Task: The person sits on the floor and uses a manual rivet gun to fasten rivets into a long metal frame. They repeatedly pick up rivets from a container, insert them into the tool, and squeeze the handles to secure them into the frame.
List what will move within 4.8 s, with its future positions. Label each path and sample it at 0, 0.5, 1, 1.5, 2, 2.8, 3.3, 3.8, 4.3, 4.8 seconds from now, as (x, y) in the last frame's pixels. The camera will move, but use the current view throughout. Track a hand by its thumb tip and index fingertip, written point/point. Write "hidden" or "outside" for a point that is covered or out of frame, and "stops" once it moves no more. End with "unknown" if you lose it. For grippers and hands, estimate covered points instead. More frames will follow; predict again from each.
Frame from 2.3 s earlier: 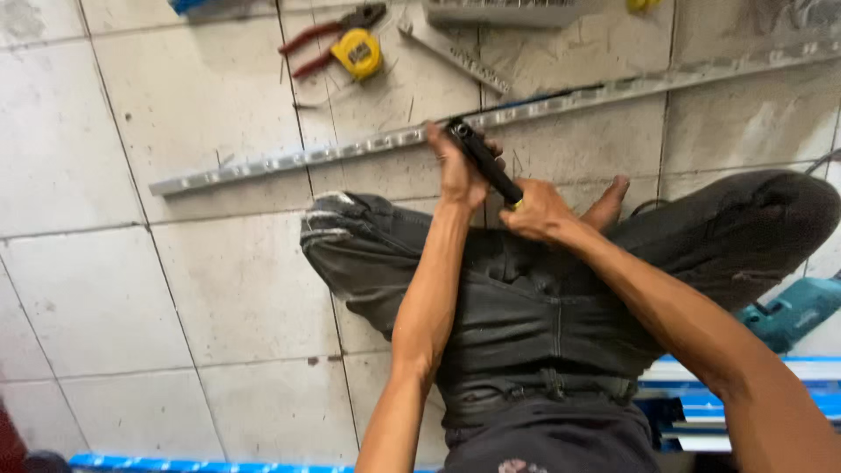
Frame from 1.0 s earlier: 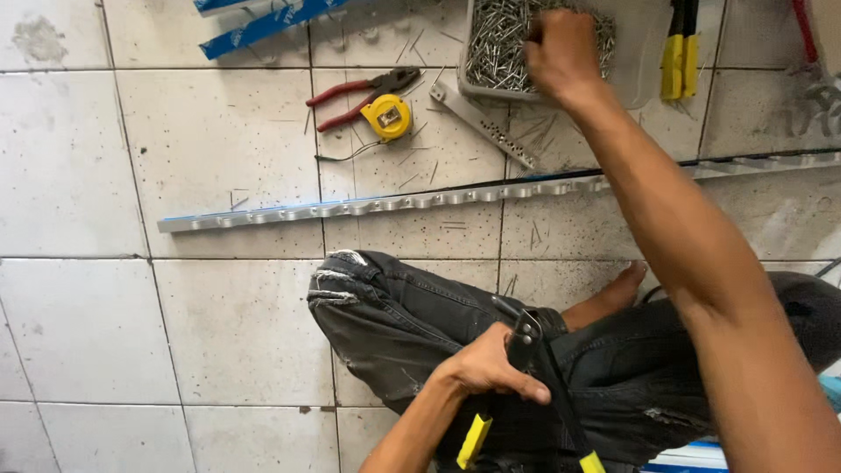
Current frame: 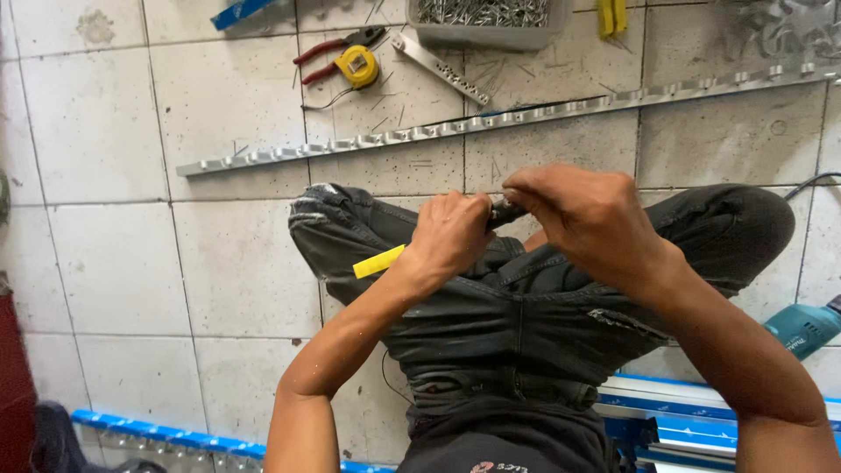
black rivet gun with yellow handles: (473, 221) (511, 197) (496, 148) (481, 148) (470, 163) (475, 163) (475, 165) (474, 163) (481, 161) (467, 147)
long silver metal frame: (510, 120) (510, 120) (443, 129) (429, 130) (417, 132) (426, 128) (427, 129) (431, 129) (436, 129) (460, 126)
small silver rivet: hidden (435, 167) (449, 120) hidden hidden hidden hidden hidden hidden hidden
left hand: (489, 229)/(476, 221) (530, 186)/(501, 114) (455, 123)/(448, 114) (440, 124)/(438, 113) (432, 119)/(470, 140) (428, 116)/(465, 135) (427, 117)/(463, 134) (427, 120)/(465, 134) (409, 126)/(469, 124) (483, 144)/(480, 148)
right hand: (512, 186)/(502, 185) (503, 250)/(494, 193) (486, 164)/(496, 142) (473, 165)/(480, 138) (458, 211)/(496, 146) (480, 205)/(495, 206) (471, 208)/(491, 201) (477, 187)/(500, 182) (485, 197)/(498, 201) (481, 200)/(508, 223)

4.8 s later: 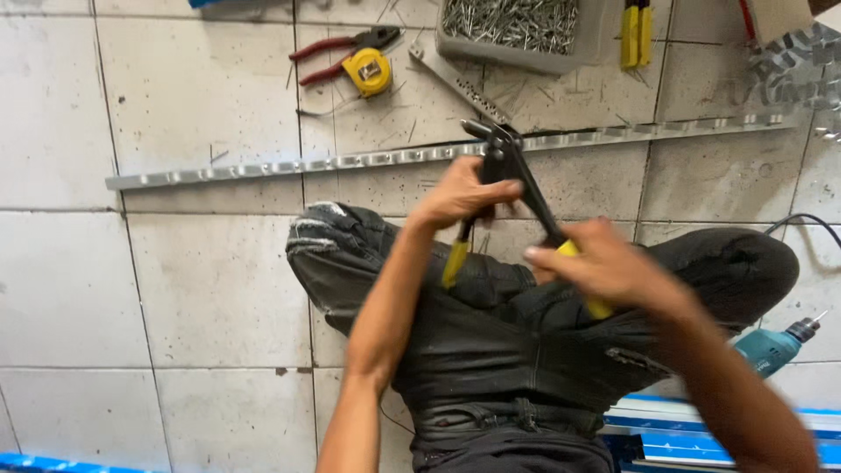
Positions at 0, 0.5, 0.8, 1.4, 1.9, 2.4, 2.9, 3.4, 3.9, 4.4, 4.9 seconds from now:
black rivet gun with yellow handles: (506, 191) (503, 235) (488, 243) (493, 250) (556, 238) (523, 191) (498, 183) (486, 204) (493, 201) (483, 196) (484, 192)
long silver metal frame: (455, 151) (455, 151) (455, 151) (455, 151) (455, 151) (447, 148) (428, 148) (426, 156) (428, 154) (427, 155) (434, 151)
left hand: (528, 192)/(516, 190) (525, 248)/(499, 247) (507, 251)/(490, 255) (514, 268)/(490, 243) (595, 255)/(578, 211) (466, 155)/(471, 139) (447, 149)/(452, 134) (446, 152)/(481, 175) stops
right hand: (523, 251)/(546, 274) outside outside (560, 229)/(568, 226) (496, 297)/(505, 237) (515, 206)/(522, 188) (493, 215)/(495, 180) (482, 254)/(501, 183) (495, 248)/(510, 251) (483, 236)/(500, 224) (476, 232)/(494, 230)

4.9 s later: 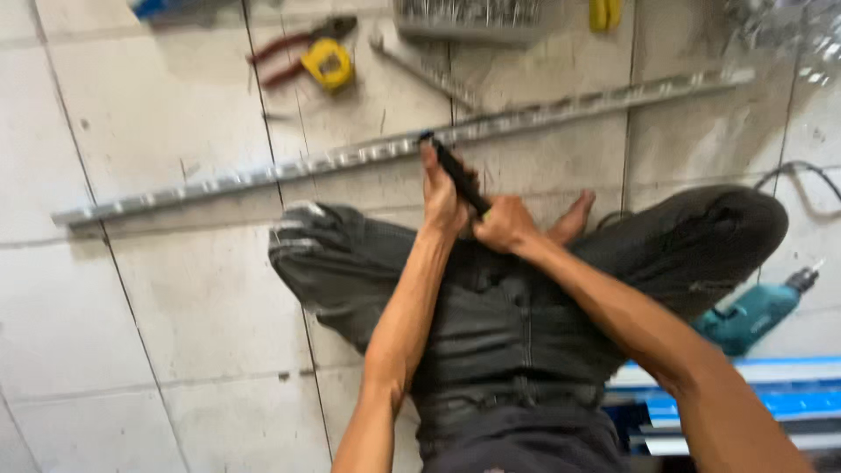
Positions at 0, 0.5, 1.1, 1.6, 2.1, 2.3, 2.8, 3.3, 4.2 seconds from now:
black rivet gun with yellow handles: (464, 181) (471, 184) (477, 190) (513, 237) (473, 255) (485, 231) (484, 260) (502, 250) (488, 176)
long silver metal frame: (410, 145) (414, 143) (444, 153) (444, 153) (444, 153) (444, 153) (444, 153) (444, 153) (418, 141)
small silver rivet: hidden hidden hidden hidden hidden (535, 102) (581, 247) (502, 186) (433, 132)
left hand: (418, 148)/(459, 164) (423, 147)/(461, 161) (467, 139)/(491, 159) (521, 260)/(515, 244) (499, 259)/(470, 258) (512, 248)/(474, 241) (504, 276)/(486, 258) (540, 273)/(518, 231) (428, 148)/(429, 134)
right hand: (462, 221)/(481, 217) (468, 229)/(484, 212) (471, 225)/(490, 235) outside (510, 2)/(513, 9) (559, 114)/(534, 105) (576, 242)/(580, 228) (550, 302)/(590, 157) (479, 190)/(488, 179)

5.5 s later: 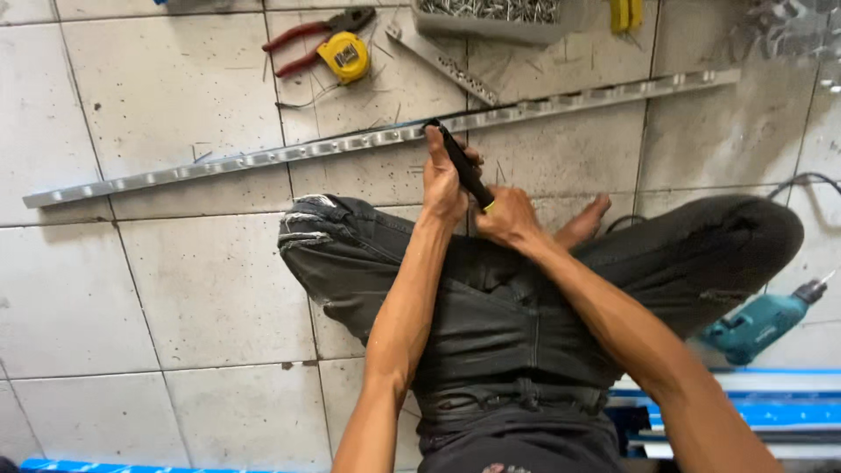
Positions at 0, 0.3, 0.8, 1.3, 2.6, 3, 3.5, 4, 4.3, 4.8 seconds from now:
black rivet gun with yellow handles: (469, 175) (476, 179) (470, 171) (475, 169) (478, 168) (502, 215) (455, 206) (486, 248) (495, 254) (558, 178)
long silver metal frame: (394, 137) (392, 136) (394, 136) (396, 134) (425, 135) (425, 135) (425, 135) (425, 135) (425, 135) (405, 137)
small silver rivet: hidden hidden hidden hidden hidden hidden hidden (572, 246) (530, 181) (482, 106)
left hand: (424, 128)/(463, 146) (427, 131)/(466, 145) (423, 129)/(465, 145) (427, 129)/(467, 144) (495, 163)/(488, 161) (521, 234)/(506, 219) (483, 221)/(470, 211) (499, 252)/(484, 237) (551, 272)/(511, 235) (462, 141)/(456, 107)
right hand: (464, 212)/(480, 204) (481, 223)/(505, 228) (482, 220)/(493, 199) (477, 218)/(494, 203) (502, 234)/(536, 255) outside outside (578, 251)/(585, 241) (563, 307)/(574, 190) (532, 204)/(546, 188)

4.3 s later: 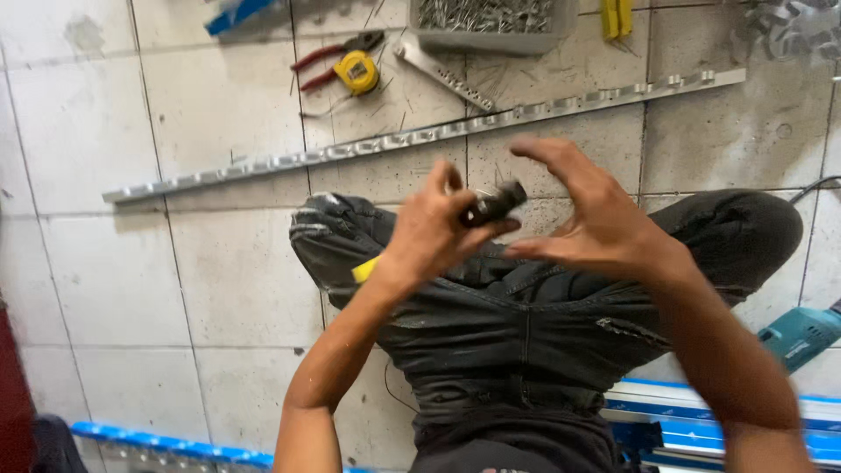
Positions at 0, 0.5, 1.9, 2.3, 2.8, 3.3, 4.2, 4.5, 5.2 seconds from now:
black rivet gun with yellow handles: (463, 221) (529, 156) (472, 172) (472, 167) (471, 167) (479, 170) (482, 165) (487, 183) (463, 209)
long silver metal frame: (427, 135) (406, 136) (376, 141) (376, 141) (385, 139) (390, 138) (391, 145) (416, 142) (416, 142)
small silver rivet: (484, 147) (457, 95) hidden hidden hidden hidden hidden hidden hidden
left hand: (512, 234)/(481, 205) (455, 136)/(446, 104) (431, 123)/(463, 143) (423, 124)/(461, 139) (427, 122)/(465, 139) (433, 122)/(470, 142) (418, 126)/(475, 133) (461, 138)/(505, 139) (481, 223)/(453, 217)
right hand: (512, 258)/(512, 146) (504, 181)/(521, 167) (461, 218)/(492, 210) (489, 217)/(504, 217) (472, 202)/(488, 207) (478, 208)/(497, 205) (488, 199)/(502, 204) (476, 225)/(490, 238) outside

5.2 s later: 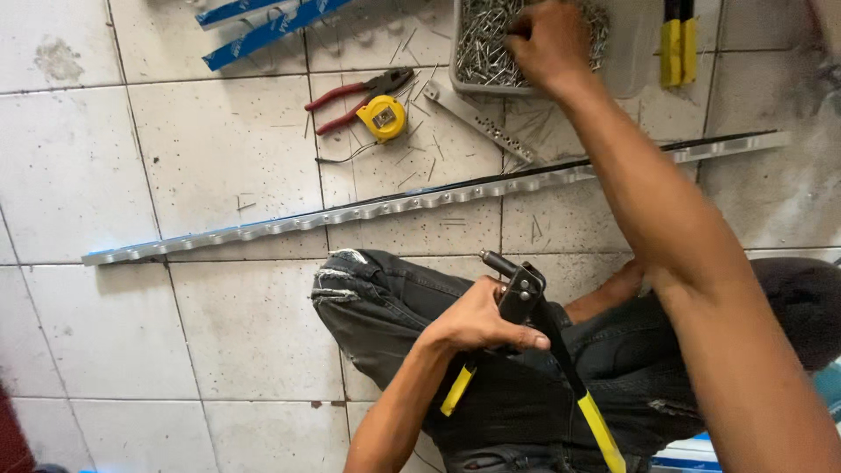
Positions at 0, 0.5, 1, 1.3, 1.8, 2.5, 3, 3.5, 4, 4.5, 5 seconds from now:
black rivet gun with yellow handles: (526, 322) (504, 277) (529, 319) (571, 333) (565, 235) (500, 231) (507, 236) (510, 241) (518, 244) (513, 239) (511, 236)
long silver metal frame: (444, 197) (444, 197) (444, 197) (444, 197) (426, 199) (375, 207) (371, 208) (374, 213) stops
small silver rivet: hidden hidden hidden (487, 297) (504, 191) hidden hidden hidden hidden hidden hidden
left hand: (548, 343)/(513, 328) (525, 296)/(505, 269) (558, 334)/(535, 314) (618, 332)/(579, 248) (502, 196)/(503, 185) (455, 217)/(441, 196) (466, 193)/(502, 214) (458, 198)/(500, 214) (465, 195)/(505, 213) (465, 199)/(504, 217) (439, 188)/(508, 193)
right hand: (503, 39)/(502, 38) (579, 246)/(579, 241) (608, 348)/(606, 341) (550, 380)/(532, 322) (558, 255)/(572, 228) (494, 251)/(504, 193) (512, 273)/(523, 269) (504, 302)/(530, 282) (517, 304)/(544, 284) (526, 289)/(550, 282) (517, 274)/(529, 274)

